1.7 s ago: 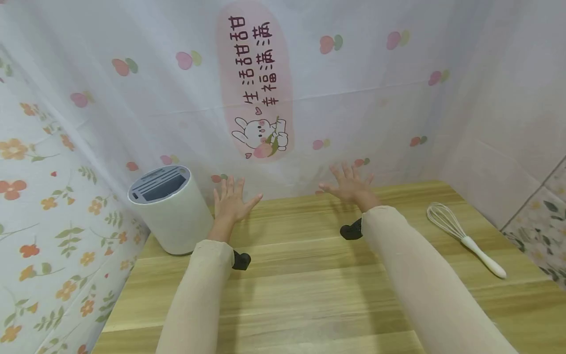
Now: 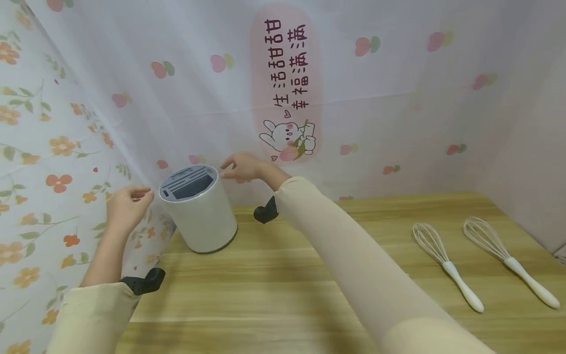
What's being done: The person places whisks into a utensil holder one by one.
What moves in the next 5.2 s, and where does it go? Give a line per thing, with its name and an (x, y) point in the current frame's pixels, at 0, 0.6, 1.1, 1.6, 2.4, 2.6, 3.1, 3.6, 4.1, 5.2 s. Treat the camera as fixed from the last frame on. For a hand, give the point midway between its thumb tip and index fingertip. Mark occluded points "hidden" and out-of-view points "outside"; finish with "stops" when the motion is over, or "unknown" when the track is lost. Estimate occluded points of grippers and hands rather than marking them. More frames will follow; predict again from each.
white cylindrical utensil holder: (199, 209) (199, 208) (203, 208) (224, 212) (284, 223) (298, 228) (322, 241) (340, 258) stops
left hand: (152, 190) (167, 190) (170, 190) (192, 192) (256, 199) (271, 203) (293, 214) (308, 229) stops
right hand: (223, 172) (212, 176) (216, 179) (239, 185) (306, 200) (321, 206) (349, 225) (372, 250) (390, 243) (460, 256)

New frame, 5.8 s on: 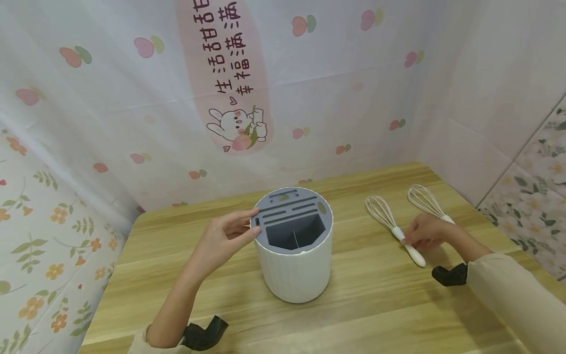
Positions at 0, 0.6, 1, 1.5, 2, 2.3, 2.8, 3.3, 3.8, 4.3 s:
white whisk: (396, 232) (396, 231) (391, 216) (371, 201) (336, 198) (300, 204) (258, 211) (256, 215) (260, 234) (267, 234)
right hand: (409, 245) (410, 245) (402, 231) (383, 218) (351, 217) (322, 220) (284, 223) (275, 228) (281, 240) (284, 240)

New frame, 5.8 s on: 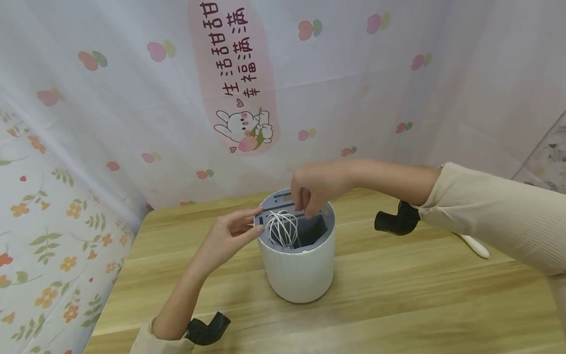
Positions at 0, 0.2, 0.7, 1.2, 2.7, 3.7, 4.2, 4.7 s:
right hand: (307, 216) (322, 207) (372, 192) (413, 191) unknown

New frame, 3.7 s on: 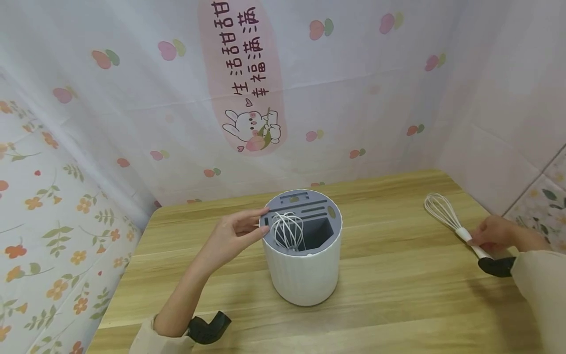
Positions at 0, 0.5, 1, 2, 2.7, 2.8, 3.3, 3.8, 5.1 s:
white whisk: hidden hidden hidden (382, 197) (330, 202) (322, 202) (295, 197) (305, 206) (309, 223)

